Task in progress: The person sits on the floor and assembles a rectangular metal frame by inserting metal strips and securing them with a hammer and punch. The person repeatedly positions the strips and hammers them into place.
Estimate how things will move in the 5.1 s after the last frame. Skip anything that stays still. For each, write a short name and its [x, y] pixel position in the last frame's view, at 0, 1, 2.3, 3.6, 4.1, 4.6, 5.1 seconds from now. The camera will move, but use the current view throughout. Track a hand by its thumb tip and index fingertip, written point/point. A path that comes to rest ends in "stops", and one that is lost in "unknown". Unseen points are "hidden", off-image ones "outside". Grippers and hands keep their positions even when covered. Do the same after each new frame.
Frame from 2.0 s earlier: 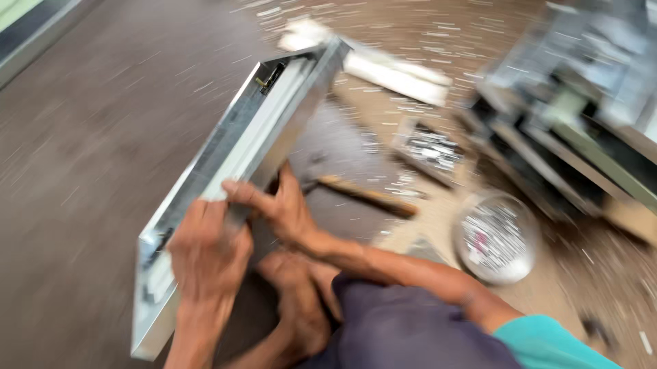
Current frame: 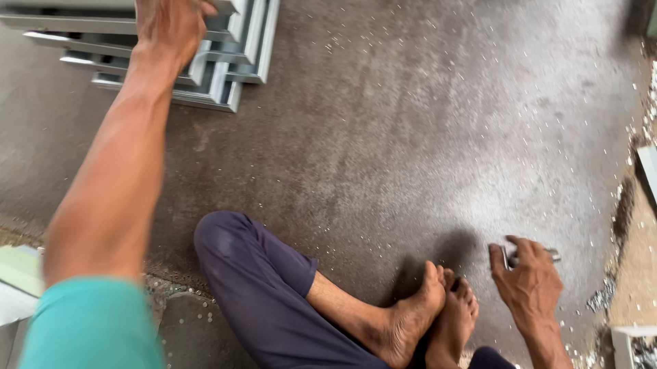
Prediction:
shallow sheet-metal tray panel with two black latches: hidden [462, 166] [442, 180] [442, 180] [442, 180] [442, 180] [383, 167]
long ribbed metal strip: hidden outside [426, 179] [403, 181] [383, 179] [359, 177] [363, 175]
wooden-handled ball-peen hammer: [535, 325] [535, 325] [543, 308] [543, 367] stops
short cylindrical steel punch: [532, 257] [565, 264] stops
left hand: [228, 27]/[218, 21] [427, 239]/[424, 232] [407, 302]/[396, 300] [320, 155]/[331, 127] [308, 167]/[314, 148] [286, 166]/[289, 145] [282, 166]/[287, 148]
right hand: [493, 254]/[510, 245] outside [529, 319]/[542, 308] [487, 231]/[502, 209] [584, 259]/[587, 248] [623, 289]/[617, 290] [492, 183]/[495, 181]

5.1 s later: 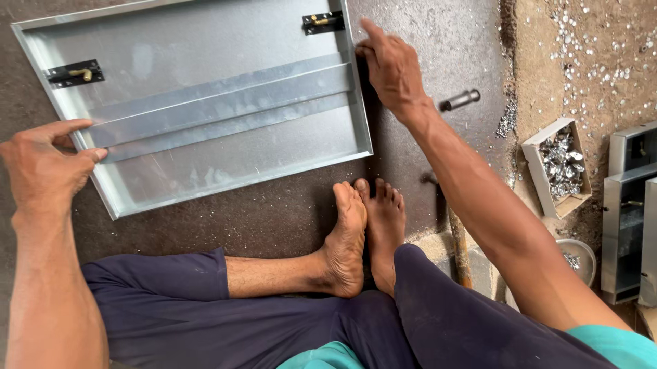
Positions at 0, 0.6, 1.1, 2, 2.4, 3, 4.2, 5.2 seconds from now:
shallow sheet-metal tray panel with two black latches: [205, 100] [231, 88] [227, 86] [227, 86] [227, 86] [227, 86] [227, 86] [234, 73]
long ribbed metal strip: [221, 108] [244, 101] [238, 105] [238, 105] [238, 105] [238, 105] [238, 105] [241, 85]
wooden-handled ball-peen hammer: [458, 234] [458, 234] [457, 214] [428, 102] outside [640, 109] [404, 84] [460, 185]
short cylindrical steel punch: [460, 100] [460, 100] [461, 98] [337, 23] [363, 48] [362, 41] outside [87, 136]
left hand: [103, 156]/[88, 129] [126, 151]/[111, 124] [458, 115]/[454, 89] [343, 32]/[337, 12] [363, 53]/[368, 38] [363, 50]/[363, 29] outside [118, 149]/[99, 121]
right hand: [358, 45]/[361, 39] [368, 55]/[380, 64] [452, 232]/[478, 223] [432, 155]/[430, 169] [609, 127]/[548, 145] [520, 133]/[489, 147] [419, 143]/[422, 162] [526, 109]/[527, 103]

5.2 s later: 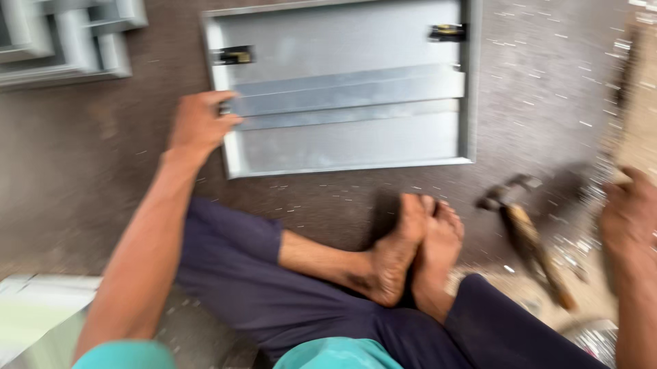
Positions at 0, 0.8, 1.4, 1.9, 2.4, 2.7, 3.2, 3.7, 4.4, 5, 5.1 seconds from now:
shallow sheet-metal tray panel with two black latches: [344, 84] [334, 91] [336, 89] [345, 90] [390, 91] [388, 79] stops
long ribbed metal strip: [347, 95] [342, 102] [344, 98] [346, 100] [384, 102] [415, 91] stops
wooden-handled ball-peen hammer: [532, 244] [532, 244] [532, 244] [532, 244] [532, 244] [534, 243] [546, 165] outside [541, 203] [559, 242] [559, 242]
short cylindrical steel punch: [224, 107] [215, 114] [217, 113] [218, 112] [241, 115] [370, 83] [483, 75] [489, 103] [468, 40] [345, 142] [357, 132]
left hand: [239, 122]/[233, 98] [237, 123]/[230, 99] [238, 122]/[231, 95] [240, 123]/[234, 97] [259, 117]/[247, 86] [385, 94]/[385, 88] [481, 88]/[489, 66] [484, 110]/[491, 102] [475, 50]/[463, 39] [352, 146]/[346, 144] [364, 138]/[357, 139]
right hand: [618, 183]/[620, 178] [485, 93]/[492, 84] [497, 93]/[494, 88] [468, 121]/[476, 130] [514, 140]/[526, 135] [526, 268]/[549, 270] [508, 219]/[500, 228] [593, 230]/[562, 227] [496, 251]/[490, 258] [593, 193]/[598, 195] [587, 189]/[589, 192]

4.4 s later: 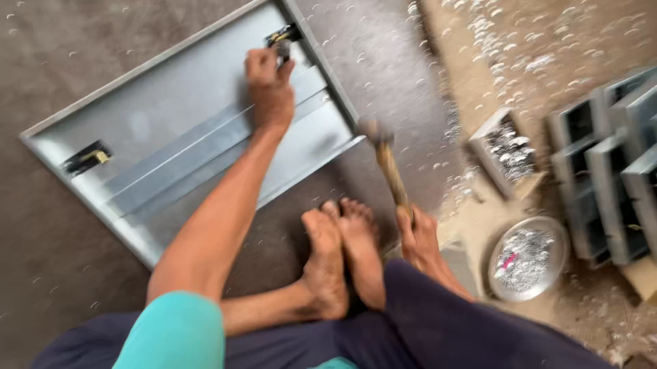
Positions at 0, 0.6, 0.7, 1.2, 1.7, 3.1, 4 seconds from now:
shallow sheet-metal tray panel with two black latches: [200, 133] [200, 133] [200, 133] [212, 109] [231, 119] [231, 119] [228, 53]
long ribbed metal strip: [216, 146] [216, 146] [216, 146] [221, 112] [235, 124] [235, 124] hidden
wooden-handled ball-peen hammer: [391, 174] [410, 207] [410, 207] [410, 207] [411, 193] [378, 167] [402, 166]
short cylindrical steel punch: [281, 51] [222, 190] [227, 177] [193, 137] [257, 166] [204, 86] outside
left hand: [292, 58]/[277, 52] [230, 191]/[225, 190] [234, 180]/[233, 181] [247, 150]/[213, 146] [284, 170]/[256, 168] [218, 74]/[206, 81] outside
right hand: [402, 211]/[403, 218] [447, 128]/[451, 127] [438, 130]/[441, 131] [303, 138]/[306, 115] [438, 223]/[448, 214] [379, 167]/[375, 169] [348, 100]/[346, 80]

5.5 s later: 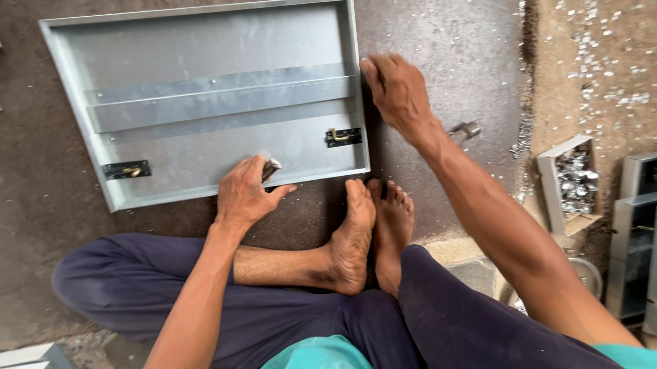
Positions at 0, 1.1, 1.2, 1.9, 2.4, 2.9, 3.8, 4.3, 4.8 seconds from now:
shallow sheet-metal tray panel with two black latches: [218, 103] [240, 98] [240, 98] [240, 98] [240, 98] [245, 101] [243, 93] [263, 87] [263, 87]
long ribbed metal strip: [224, 100] [244, 98] [244, 98] [244, 98] [244, 98] [252, 102] [271, 87] [296, 85] [296, 85]
wooden-handled ball-peen hammer: [472, 169] [487, 176] [499, 147] [424, 110] [408, 107] [466, 205] [466, 205] [471, 191] [433, 130]
short cylindrical steel punch: [269, 170] [346, 27] [347, 32] [369, 56] [325, 10] [351, 155] [377, 132] hidden hidden
left hand: [295, 189]/[270, 168] [354, 25]/[343, 15] [355, 35]/[346, 21] [379, 59]/[377, 43] [347, 14]/[330, 2] [366, 175]/[348, 153] [380, 146]/[371, 126] [387, 46]/[376, 40] unknown
right hand: [360, 70]/[367, 75] [492, 221]/[493, 223] [497, 206]/[486, 204] [439, 151]/[434, 174] [419, 146]/[425, 168] [513, 189]/[516, 178] [421, 98]/[430, 84] [478, 230]/[486, 236] [448, 181]/[436, 198]

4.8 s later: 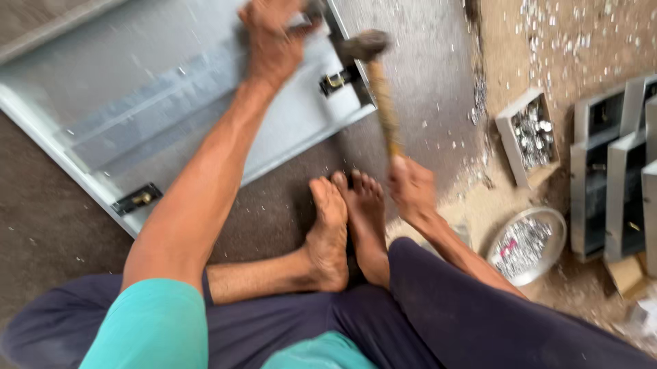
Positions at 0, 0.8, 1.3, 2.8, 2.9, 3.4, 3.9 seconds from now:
shallow sheet-metal tray panel with two black latches: [190, 92] [190, 92] [190, 92] [151, 51] [155, 53] [239, 59] [239, 59]
wooden-handled ball-peen hammer: [383, 105] hidden hidden [422, 167] [422, 167] [435, 149] [325, 102]
short cylindrical steel punch: hidden [331, 34] outside hidden hidden [261, 132] [204, 73]
right hand: [404, 156]/[397, 173] [618, 110]/[565, 98] [610, 82]/[547, 78] [259, 72]/[255, 33] [272, 79]/[271, 28] [446, 177]/[454, 175] [368, 133]/[369, 146]

